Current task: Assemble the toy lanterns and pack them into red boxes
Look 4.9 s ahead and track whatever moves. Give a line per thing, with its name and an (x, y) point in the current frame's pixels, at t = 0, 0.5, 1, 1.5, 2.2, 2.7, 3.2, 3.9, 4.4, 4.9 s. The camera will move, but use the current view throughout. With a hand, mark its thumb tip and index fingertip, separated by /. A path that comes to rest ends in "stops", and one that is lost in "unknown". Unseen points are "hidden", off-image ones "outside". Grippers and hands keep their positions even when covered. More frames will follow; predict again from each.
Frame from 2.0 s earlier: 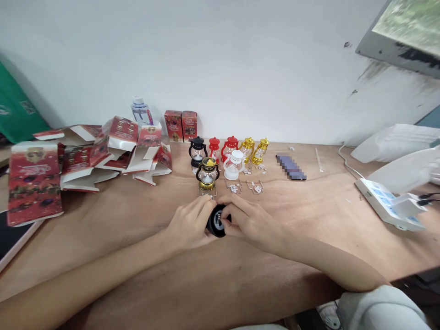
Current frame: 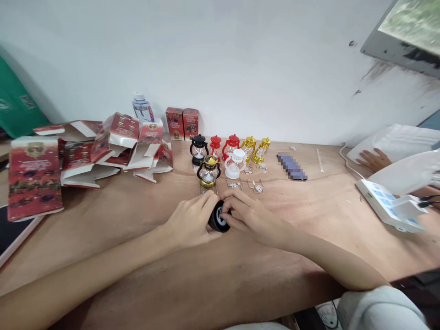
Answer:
black toy lantern: (219, 216) (218, 216) (218, 214) (217, 213) (216, 210) (216, 208) (210, 194) (195, 177) (198, 176) (203, 183)
left hand: (218, 220)/(218, 209) (217, 221)/(218, 208) (216, 223)/(216, 208) (213, 221)/(215, 206) (215, 219)/(214, 202) (215, 207)/(219, 198) (217, 210)/(229, 211) (199, 190)/(218, 191) (202, 188)/(220, 193) (211, 197)/(222, 199)
right hand: (225, 214)/(224, 218) (225, 214)/(226, 217) (225, 215)/(226, 217) (227, 212)/(223, 216) (228, 208)/(225, 210) (227, 203)/(224, 203) (219, 207)/(218, 212) (253, 179)/(255, 179) (253, 182)/(253, 180) (254, 177)/(252, 182)

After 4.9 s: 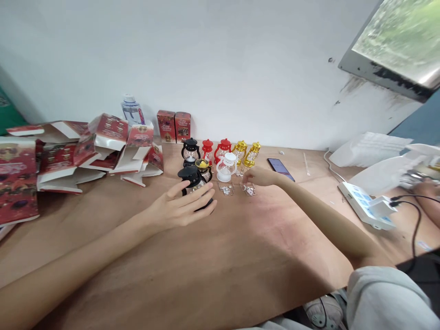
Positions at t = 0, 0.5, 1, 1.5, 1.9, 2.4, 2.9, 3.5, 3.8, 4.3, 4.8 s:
black toy lantern: (195, 187) (214, 212) (256, 170) (250, 172) (248, 170) (248, 172) (249, 174) (240, 181) stops
left hand: (202, 201)/(213, 203) (215, 247)/(222, 249) (210, 228)/(222, 229) (212, 228)/(214, 230) (212, 228)/(212, 231) (212, 228)/(209, 232) stops
right hand: (245, 180)/(244, 185) (215, 216)/(204, 200) (260, 166)/(255, 158) (251, 165)/(245, 159) (250, 164)/(245, 158) (254, 169)/(249, 161) (254, 170)/(248, 163) (264, 172)/(261, 164) (256, 204)/(255, 207) (252, 193)/(253, 195) (251, 193)/(253, 196)

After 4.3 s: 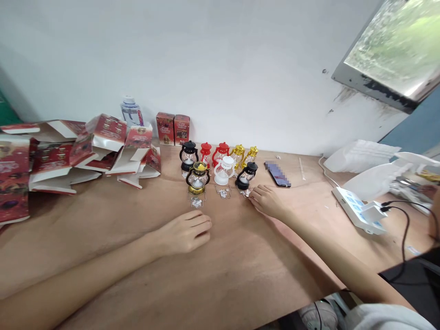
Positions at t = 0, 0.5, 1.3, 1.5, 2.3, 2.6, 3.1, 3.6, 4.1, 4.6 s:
red lantern box: (181, 129) (181, 129) (181, 129) (180, 130) (195, 105) (181, 153) (183, 170) (197, 185) (199, 189) (188, 185)
left hand: (209, 231)/(204, 237) (210, 231)/(203, 237) (207, 235)/(201, 241) (209, 236)/(199, 243) (204, 215)/(214, 212) (184, 179)/(203, 160) (187, 182)/(179, 147) (196, 197)/(196, 166) (195, 199)/(196, 174) (193, 198)/(188, 170)
right hand: (249, 196)/(250, 199) (248, 196)/(249, 200) (186, 125)/(185, 115) (180, 131)/(183, 114) (206, 101)/(215, 101) (204, 146)/(205, 157) (208, 166)/(202, 143) (216, 189)/(203, 167) (221, 190)/(211, 174) (233, 174)/(231, 162)

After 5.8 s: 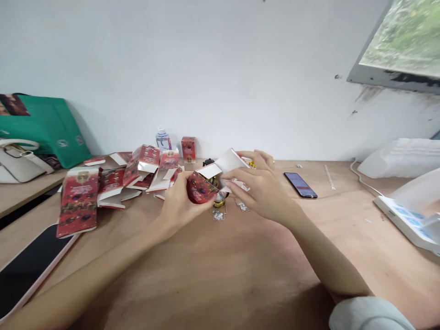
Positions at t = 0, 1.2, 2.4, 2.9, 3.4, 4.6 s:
red lantern box: (205, 185) (207, 195) (175, 171) (181, 176) (213, 195) (199, 192)
bronze toy lantern: (215, 182) (225, 178) (235, 230) (240, 240) stops
left hand: (212, 195)/(197, 177) (212, 201)/(204, 180) (175, 156)/(180, 163) (171, 159)/(189, 165) unknown
right hand: (228, 180)/(226, 188) (244, 161)/(244, 167) (239, 210)/(239, 217) (237, 219)/(242, 222) (221, 210)/(208, 189) (215, 205)/(223, 189)

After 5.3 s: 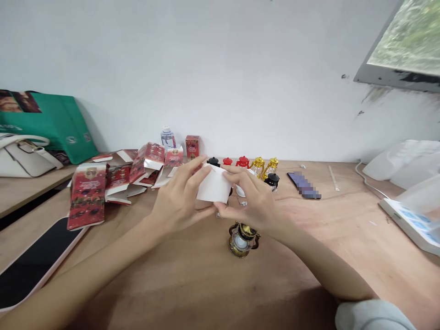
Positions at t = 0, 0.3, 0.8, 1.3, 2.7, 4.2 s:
left hand: (218, 201)/(214, 171) (214, 195)/(215, 173) (213, 193)/(218, 180) (214, 198)/(215, 190) (218, 205)/(217, 176) (224, 205)/(215, 173)
right hand: (220, 198)/(223, 182) (220, 197)/(221, 181) (219, 204)/(231, 189) (223, 205)/(232, 189) (227, 212)/(238, 183) (226, 210)/(235, 200)

